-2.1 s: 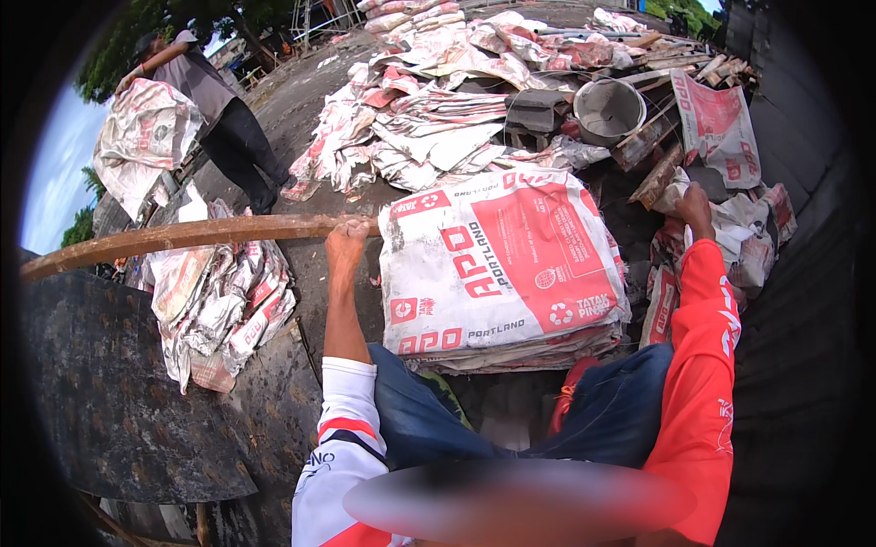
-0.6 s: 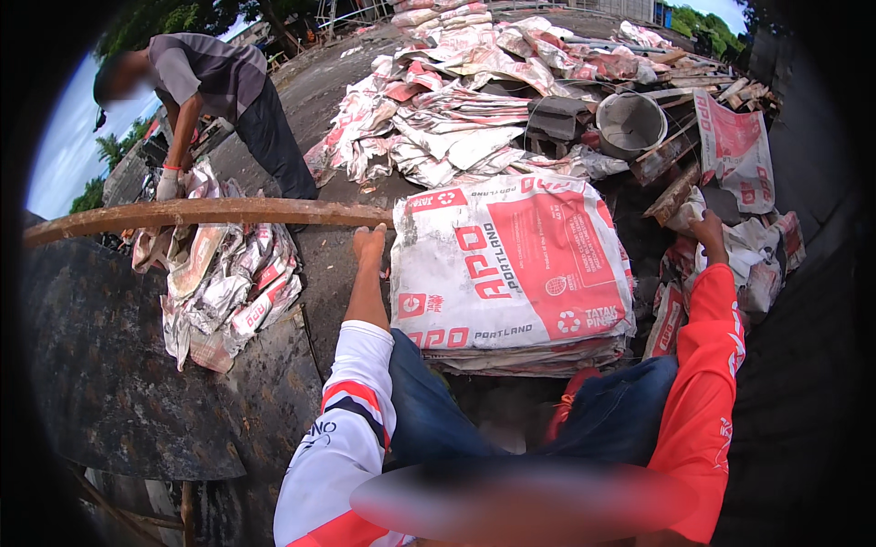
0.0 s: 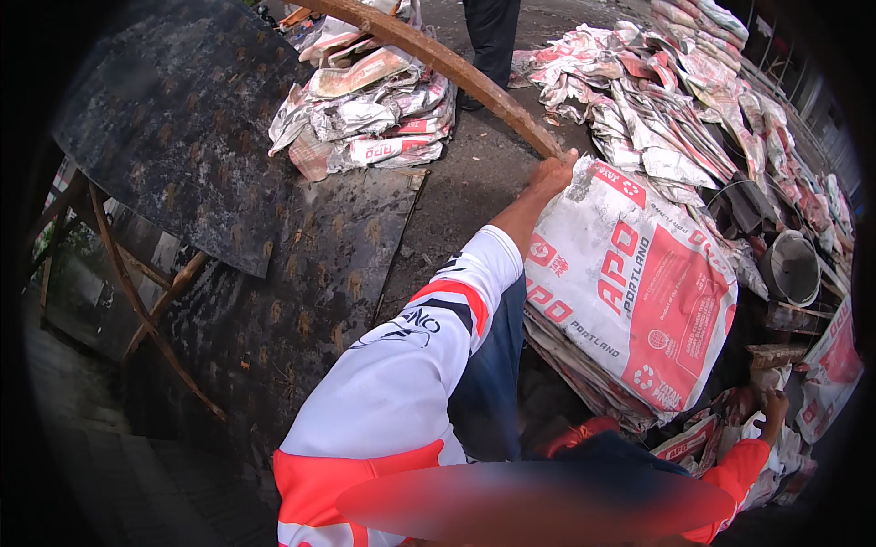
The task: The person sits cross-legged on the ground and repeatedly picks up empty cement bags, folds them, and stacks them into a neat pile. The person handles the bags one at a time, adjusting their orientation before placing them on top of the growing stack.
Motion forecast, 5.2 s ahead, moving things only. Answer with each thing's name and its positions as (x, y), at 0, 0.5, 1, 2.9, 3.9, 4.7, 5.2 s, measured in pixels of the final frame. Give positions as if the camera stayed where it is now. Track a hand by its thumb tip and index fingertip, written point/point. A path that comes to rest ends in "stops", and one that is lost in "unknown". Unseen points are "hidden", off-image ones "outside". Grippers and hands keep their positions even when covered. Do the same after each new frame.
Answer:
flat white and red APO cement bag: (630, 284) (627, 276) (629, 285) (612, 314) (632, 287) stops
left hand: (574, 152)/(559, 175) (576, 163)/(563, 182) (587, 198)/(566, 195) (582, 182)/(588, 161) (573, 192)/(552, 170) (582, 201)/(567, 186) (581, 204)/(565, 192)
right hand: (773, 387)/(770, 391) (772, 391)/(768, 395) (769, 396)/(767, 398) (787, 407)/(791, 411) (771, 380)/(788, 390) stops

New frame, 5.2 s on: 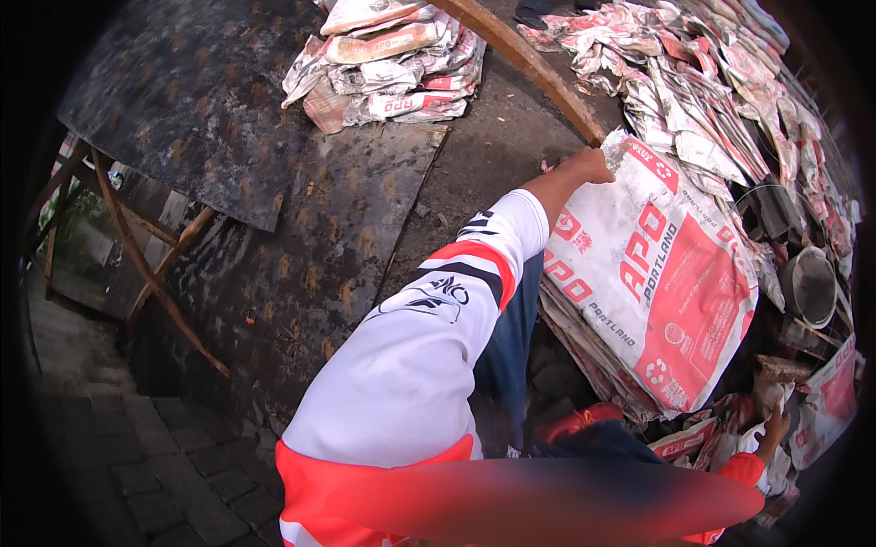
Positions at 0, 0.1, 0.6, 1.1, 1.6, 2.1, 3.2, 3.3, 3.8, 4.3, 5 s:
left hand: (611, 179)/(594, 164) (610, 181)/(592, 164) (605, 179)/(593, 163) (607, 183)/(593, 161) (606, 182)/(591, 163) (608, 179)/(595, 162) (518, 132)/(531, 109) (426, 142)/(424, 122) (593, 204)/(590, 176) (688, 348)/(708, 338) (698, 325)/(716, 312)
right hand: (779, 400)/(783, 408) (778, 402)/(784, 409) (777, 397)/(784, 406) (777, 396)/(783, 405) (776, 398)/(782, 406) (771, 403)/(775, 412) (771, 385)/(775, 387) (771, 379)/(774, 380) (770, 365)/(777, 369) (767, 376)/(773, 377) (770, 371)/(773, 375)

